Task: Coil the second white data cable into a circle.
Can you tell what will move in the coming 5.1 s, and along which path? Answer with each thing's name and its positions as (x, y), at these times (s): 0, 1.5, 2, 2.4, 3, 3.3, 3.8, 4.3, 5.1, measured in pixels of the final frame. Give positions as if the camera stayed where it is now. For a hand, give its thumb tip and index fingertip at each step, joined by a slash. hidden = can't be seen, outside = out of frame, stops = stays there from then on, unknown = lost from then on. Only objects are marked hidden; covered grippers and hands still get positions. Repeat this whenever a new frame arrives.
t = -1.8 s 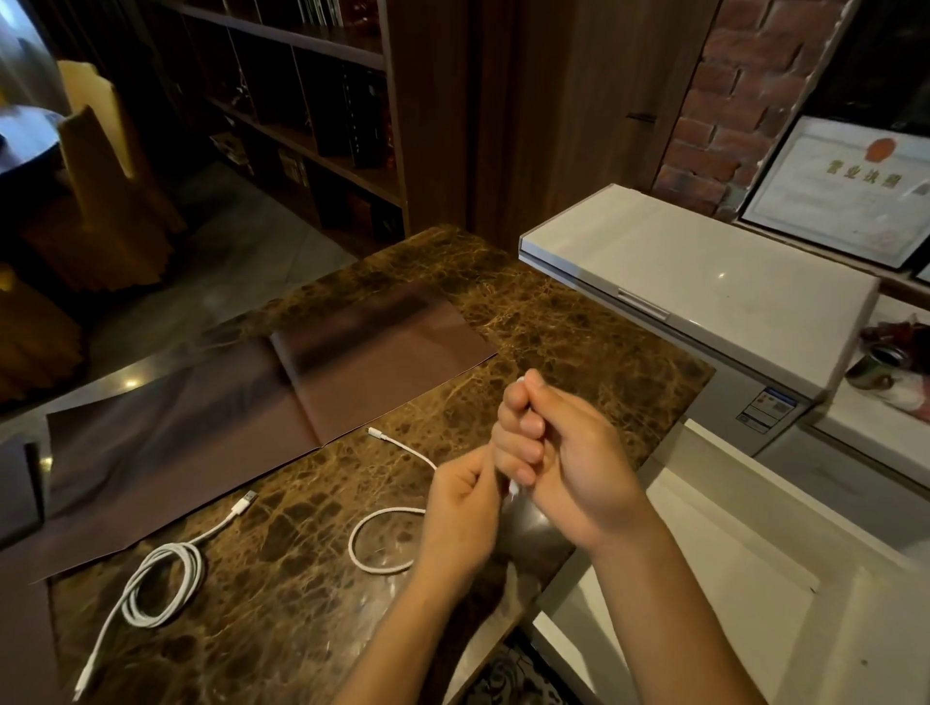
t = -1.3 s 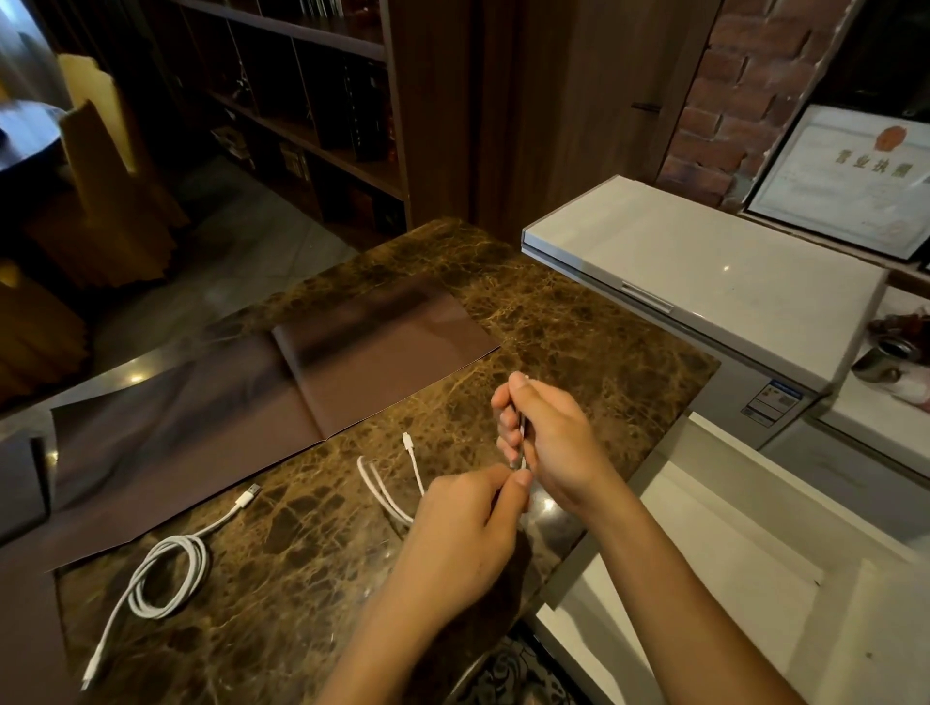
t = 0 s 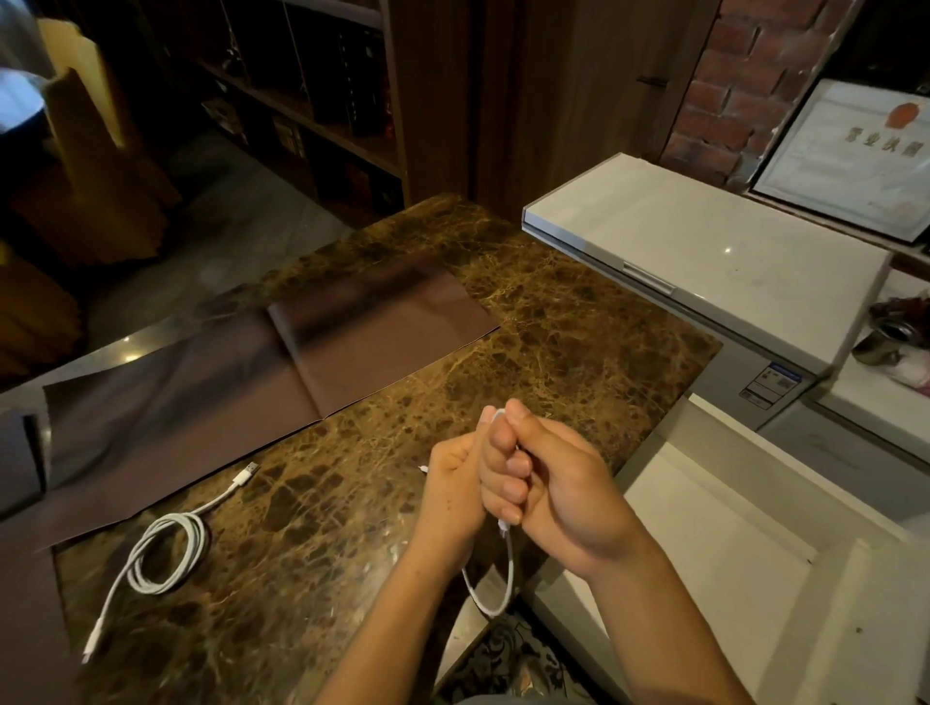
white data cable: (503, 531) (488, 469) (486, 485) (494, 463) (542, 419) (565, 409) (497, 494) (476, 506) (541, 463)
left hand: (495, 430)/(514, 483) (511, 376)/(494, 441) (543, 361)/(470, 415) (531, 363)/(458, 415) (514, 429)/(528, 485) (558, 453)/(538, 512) (520, 387)/(478, 457) (505, 385)/(474, 458) (505, 458)/(536, 455)
right hand: (505, 401)/(500, 445) (485, 417)/(459, 469) (481, 425)/(435, 488) (485, 441)/(460, 491) (562, 341)/(532, 382) (560, 332)/(531, 369) (486, 449)/(470, 490) (470, 455)/(482, 534) (557, 409)/(569, 486)

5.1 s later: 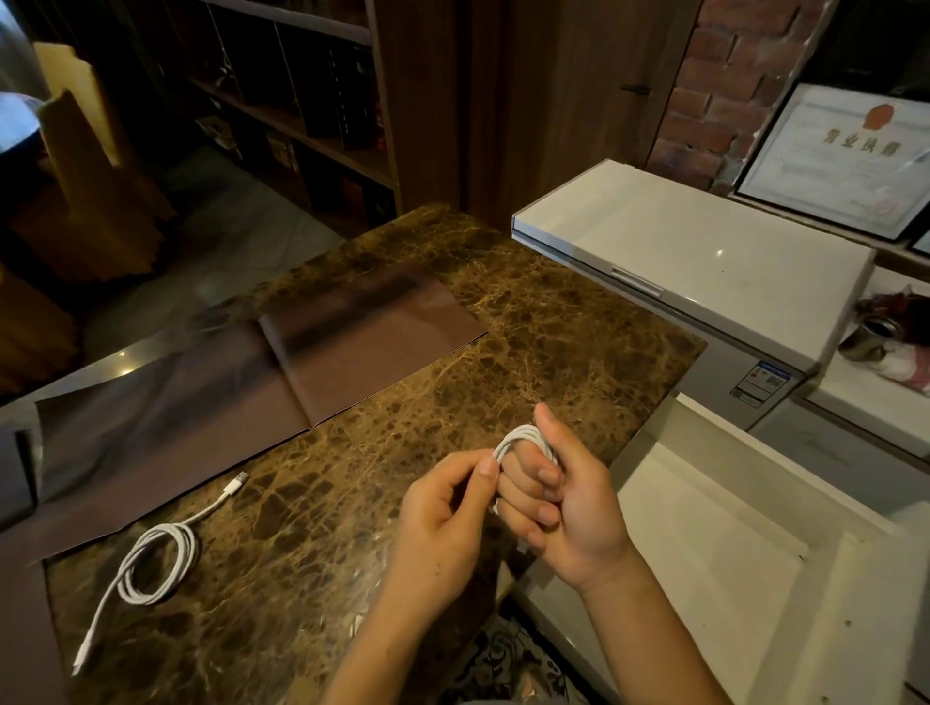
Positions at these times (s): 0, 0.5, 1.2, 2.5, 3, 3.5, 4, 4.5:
white data cable: (520, 462) (485, 482) (464, 508) (468, 492) (487, 475) (495, 483) (459, 467) (466, 468)
left hand: (485, 458)/(516, 455) (459, 464)/(486, 465) (449, 493)/(475, 484) (413, 483)/(426, 470) (402, 472)/(430, 474) (478, 471)/(485, 441) (437, 449)/(451, 431) (455, 461)/(468, 437)
right hand: (535, 410)/(546, 483) (507, 428)/(486, 471) (470, 451)/(445, 490) (482, 435)/(472, 483) (508, 417)/(489, 459) (517, 431)/(495, 468) (529, 475)/(509, 469) (475, 472)/(479, 463)

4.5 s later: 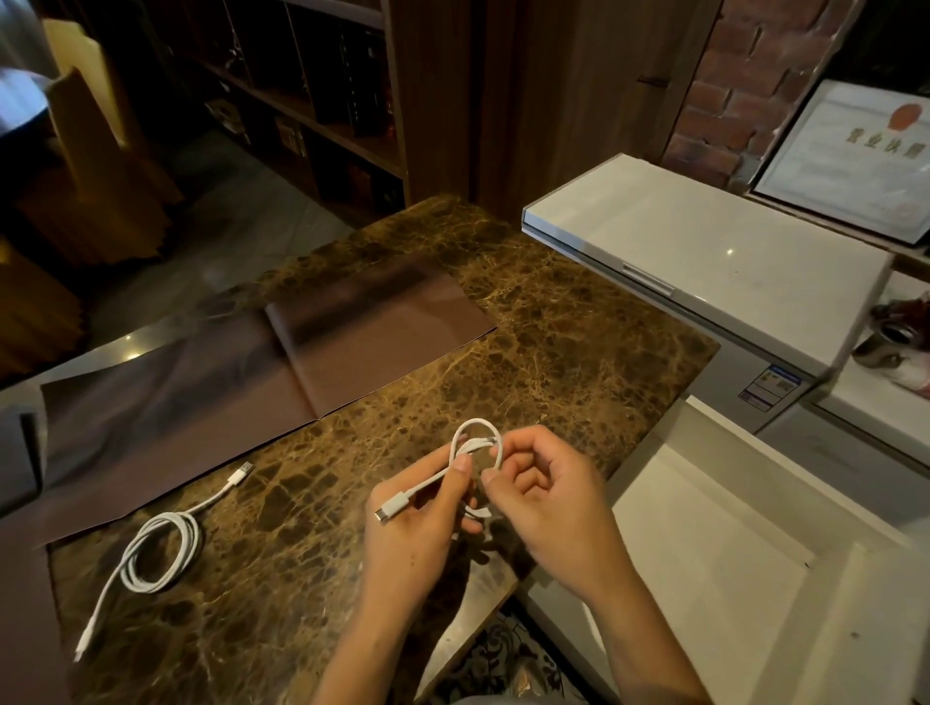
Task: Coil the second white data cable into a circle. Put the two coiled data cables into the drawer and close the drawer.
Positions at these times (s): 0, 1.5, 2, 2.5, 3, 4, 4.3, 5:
white data cable: (475, 468) (452, 477) (448, 479) (440, 457) (359, 468) (204, 586) (208, 585) (218, 573)
left hand: (464, 461)/(478, 436) (434, 466)/(447, 446) (418, 464)/(434, 445) (418, 451)/(422, 421) (324, 469)/(331, 442) (116, 582)/(118, 572) (131, 542)/(126, 523) (136, 535)/(144, 518)
right hand: (484, 472)/(489, 463) (477, 471)/(456, 460) (519, 455)/(513, 434) (455, 461)/(464, 418) (381, 468)/(380, 431) (217, 552)/(215, 525) (199, 557)/(197, 533) (217, 536)/(219, 540)

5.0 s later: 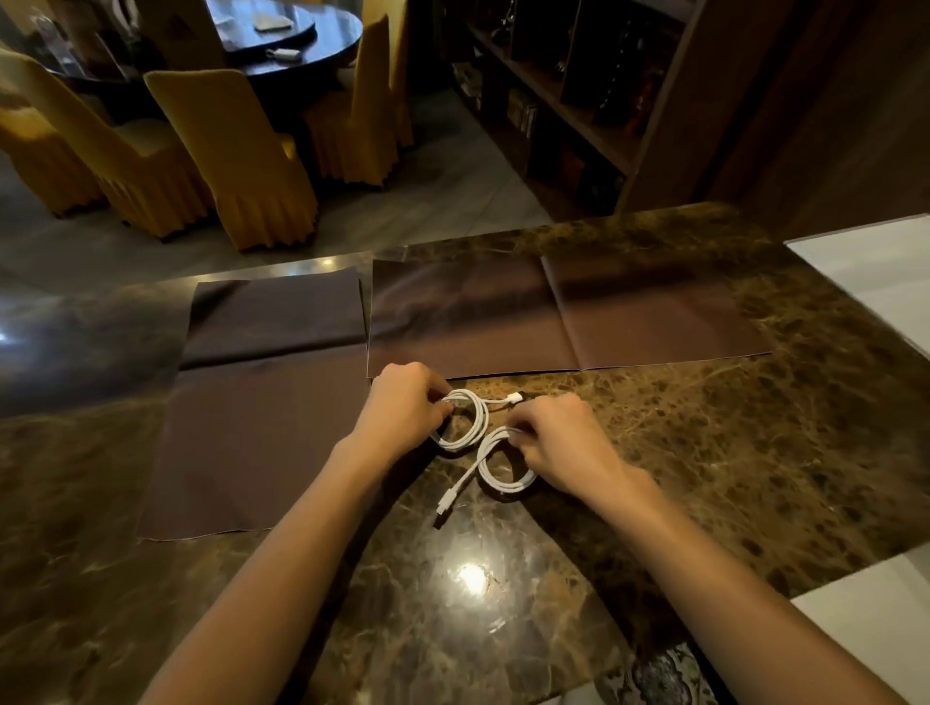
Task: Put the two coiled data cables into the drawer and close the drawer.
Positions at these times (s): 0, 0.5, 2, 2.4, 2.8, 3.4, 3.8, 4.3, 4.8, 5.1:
white data cable: (506, 459) (579, 454) outside outside (894, 619) (871, 612) (908, 640) stops
white data cable: (458, 420) (520, 418) outside (887, 664) (808, 614) (795, 607) (813, 622) stops
left hand: (451, 401)/(454, 391) (516, 400)/(511, 390) outside (868, 641)/(867, 649) (802, 590)/(772, 595) (797, 607)/(775, 615) (890, 690)/(851, 654) outside outside outside
right hand: (512, 430)/(509, 434) (591, 427)/(581, 408) outside outside (915, 612)/(889, 593) (891, 611)/(874, 594) outside outside outside outside

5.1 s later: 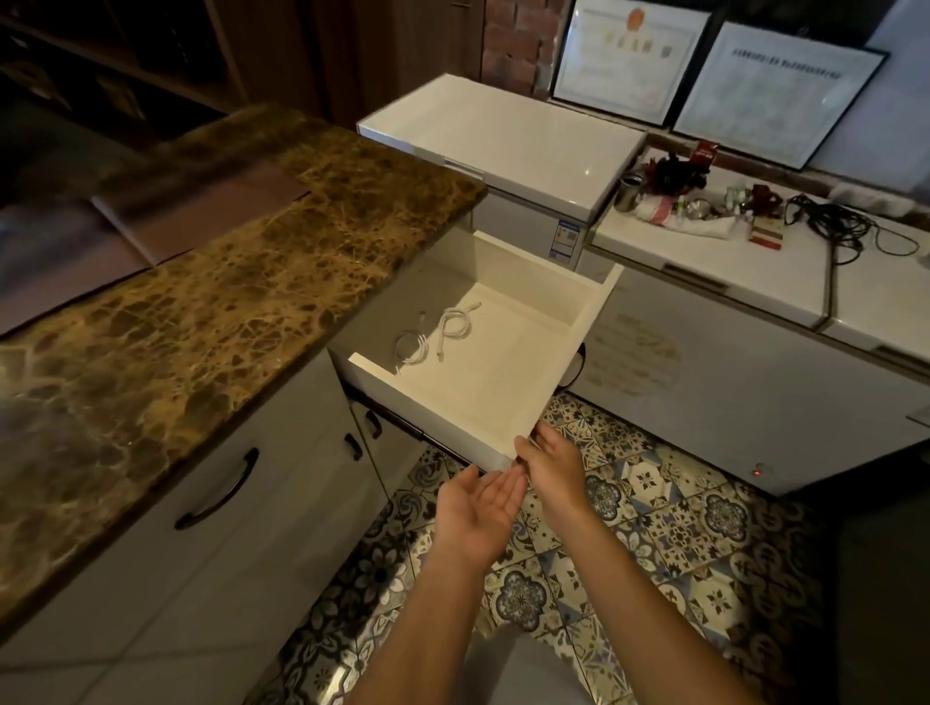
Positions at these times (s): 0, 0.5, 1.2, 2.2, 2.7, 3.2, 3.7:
white drawer with black handle: (480, 350) (480, 350) (454, 330) (434, 313) (424, 304) (418, 296) (415, 292)
left hand: (485, 471)/(508, 480) (462, 456)/(489, 462) (427, 438)/(459, 444) (375, 411)/(412, 413) (355, 399)/(391, 399) (333, 388)/(367, 388) (310, 389)/(349, 380)
right hand: (517, 445)/(512, 426) (496, 434)/(497, 414) (465, 412)/(478, 396) (416, 379)/(436, 366) (394, 364)/(415, 353) (373, 355)/(395, 346) (365, 319)/(360, 334)

